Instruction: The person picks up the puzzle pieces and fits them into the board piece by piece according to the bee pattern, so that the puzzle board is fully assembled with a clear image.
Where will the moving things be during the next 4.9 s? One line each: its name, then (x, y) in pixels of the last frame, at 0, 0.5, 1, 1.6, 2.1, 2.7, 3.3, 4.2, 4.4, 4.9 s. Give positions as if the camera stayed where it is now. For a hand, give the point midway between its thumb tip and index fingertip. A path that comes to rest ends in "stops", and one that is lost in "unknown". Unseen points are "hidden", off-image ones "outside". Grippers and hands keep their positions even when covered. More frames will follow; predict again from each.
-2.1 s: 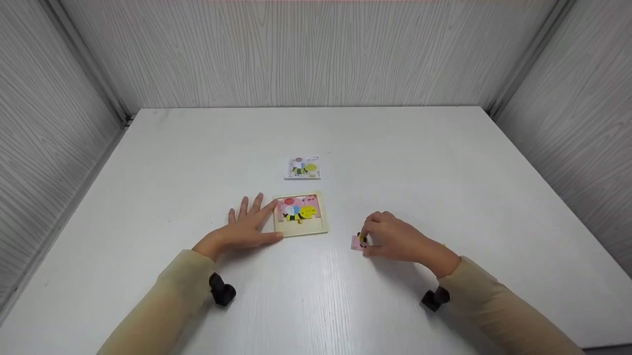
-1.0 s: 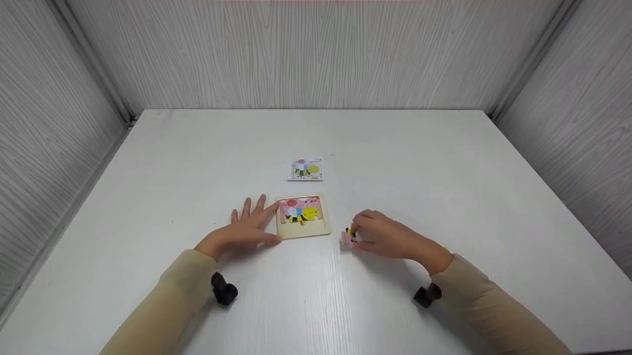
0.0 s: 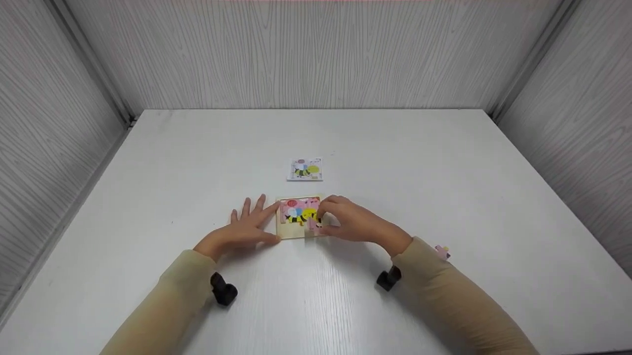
pink puzzle piece with striped bee tail: (315, 224) (298, 225) (289, 226) stops
right hand: (315, 223) (298, 223) (291, 224) (289, 224) (286, 222) (284, 224) stops

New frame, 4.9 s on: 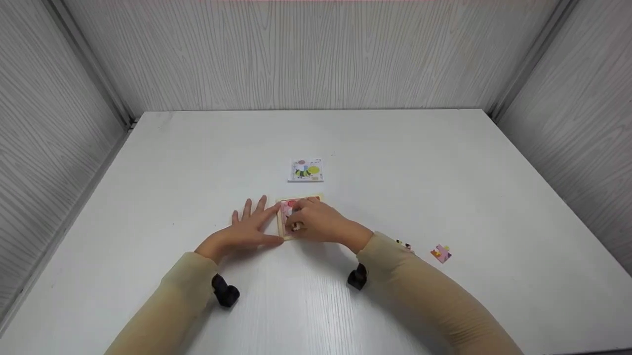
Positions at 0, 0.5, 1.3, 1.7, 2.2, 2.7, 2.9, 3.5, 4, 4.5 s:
right hand: (287, 227) (286, 225) (285, 223) (291, 223) (305, 222) (325, 221) (335, 221) (372, 224) (393, 237) (403, 249)

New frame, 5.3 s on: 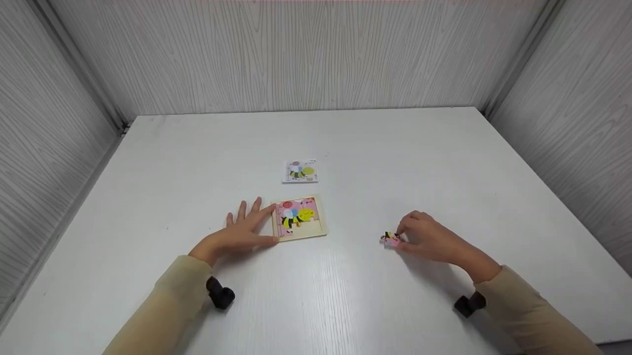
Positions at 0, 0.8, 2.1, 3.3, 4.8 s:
pink puzzle piece with black and yellow bee belly: (391, 240) (375, 229) (324, 224) (301, 228) (299, 228)
right hand: (394, 237) (377, 226) (326, 220) (300, 224) (296, 226)

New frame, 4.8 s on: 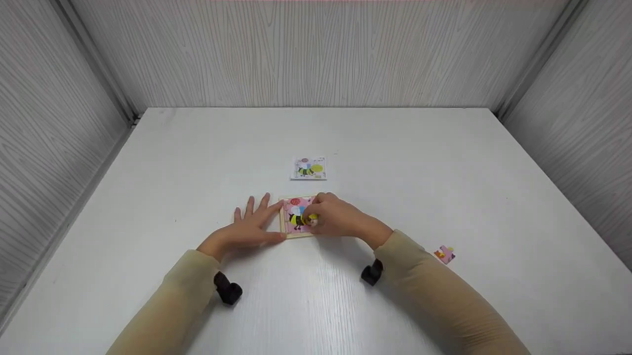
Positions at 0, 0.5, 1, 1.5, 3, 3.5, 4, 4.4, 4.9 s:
right hand: (303, 223) (301, 224) (301, 225) (303, 230) (358, 221) (388, 220) (422, 227) (435, 241) (440, 250)

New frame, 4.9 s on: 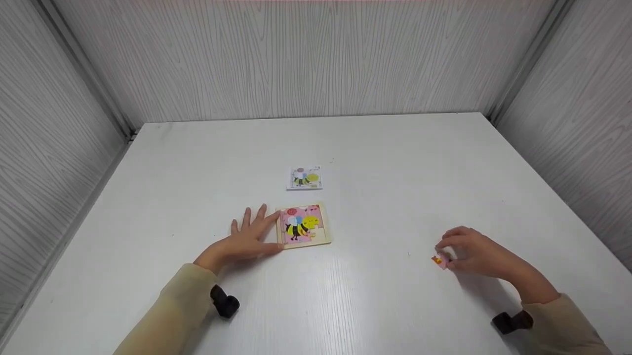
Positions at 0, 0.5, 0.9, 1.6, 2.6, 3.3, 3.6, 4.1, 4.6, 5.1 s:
pink puzzle piece with orange honey pot: (441, 259) (439, 258) (435, 251) (409, 238) (349, 229) (321, 234) stops
right hand: (438, 255) (438, 256) (433, 247) (409, 237) (349, 227) (324, 229) (320, 232) (322, 231) (323, 227) (324, 232)

